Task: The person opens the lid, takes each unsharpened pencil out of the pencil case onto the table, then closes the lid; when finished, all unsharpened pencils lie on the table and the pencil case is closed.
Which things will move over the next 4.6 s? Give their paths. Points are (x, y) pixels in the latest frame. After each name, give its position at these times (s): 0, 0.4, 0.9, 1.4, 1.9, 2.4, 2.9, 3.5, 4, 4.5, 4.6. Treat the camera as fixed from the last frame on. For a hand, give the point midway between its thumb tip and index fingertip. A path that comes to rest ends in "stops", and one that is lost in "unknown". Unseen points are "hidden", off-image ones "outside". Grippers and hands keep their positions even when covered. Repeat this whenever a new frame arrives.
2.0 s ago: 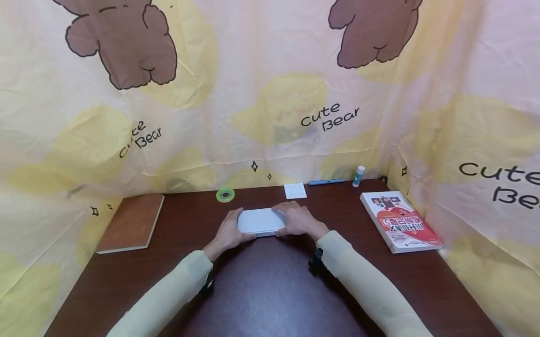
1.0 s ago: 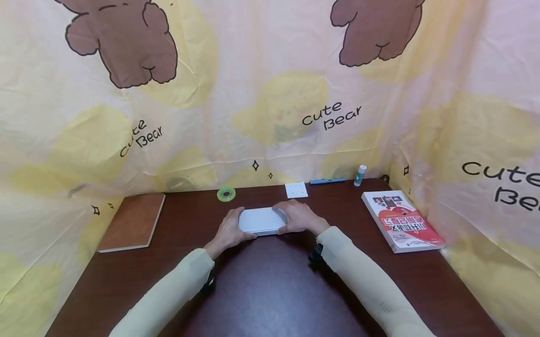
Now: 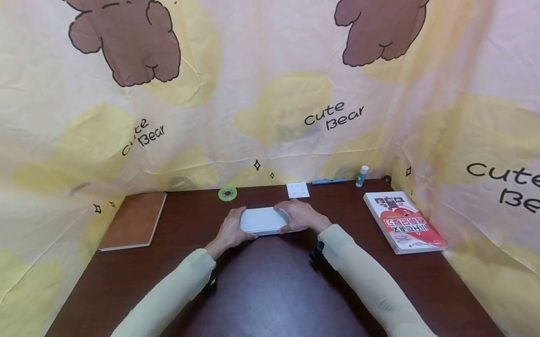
right hand: (281, 220) (282, 221) (285, 223) (287, 217) (289, 215) (291, 206) (297, 196) (306, 204) (297, 223) (296, 227) (295, 227)

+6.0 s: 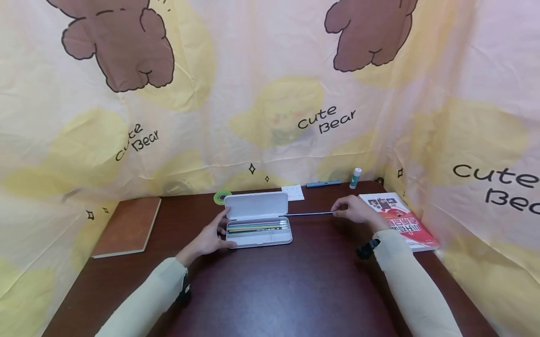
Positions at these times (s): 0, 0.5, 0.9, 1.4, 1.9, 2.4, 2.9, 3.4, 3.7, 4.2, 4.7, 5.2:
blue pencil: (313, 214) (320, 221) stops
right hand: (338, 213) (344, 218) (344, 219) (336, 215) (317, 213) (295, 222) (286, 228) (284, 228) (284, 229) (283, 229) (282, 229) (286, 227)

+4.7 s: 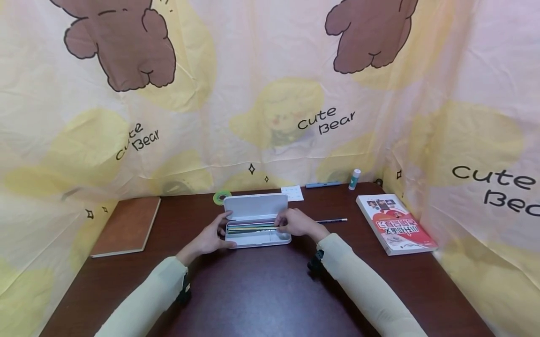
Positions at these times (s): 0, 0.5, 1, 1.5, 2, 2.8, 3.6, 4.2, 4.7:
yellow pencil: (256, 229) (261, 228) (281, 222) (309, 218) (321, 226) stops
right hand: (281, 230) (285, 227) (304, 222) (331, 217) (345, 223) (337, 221) (295, 223) (283, 231) (282, 231)

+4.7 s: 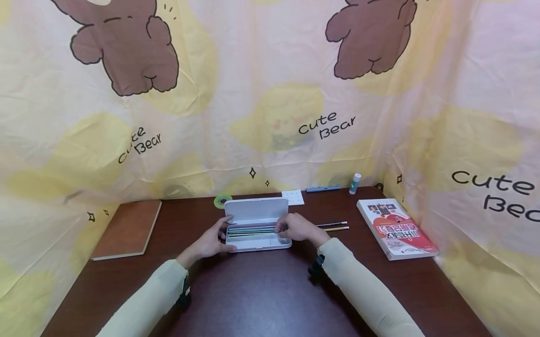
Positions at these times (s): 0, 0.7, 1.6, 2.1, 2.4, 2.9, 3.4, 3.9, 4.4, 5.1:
dark striped pencil: (257, 232) (257, 231) (290, 225) (314, 226) (321, 231) (322, 234) (323, 236) (334, 235) stops
right hand: (282, 235) (281, 234) (313, 224) (335, 225) (343, 229) (343, 232) (342, 231) (324, 227) (296, 227) (282, 230)

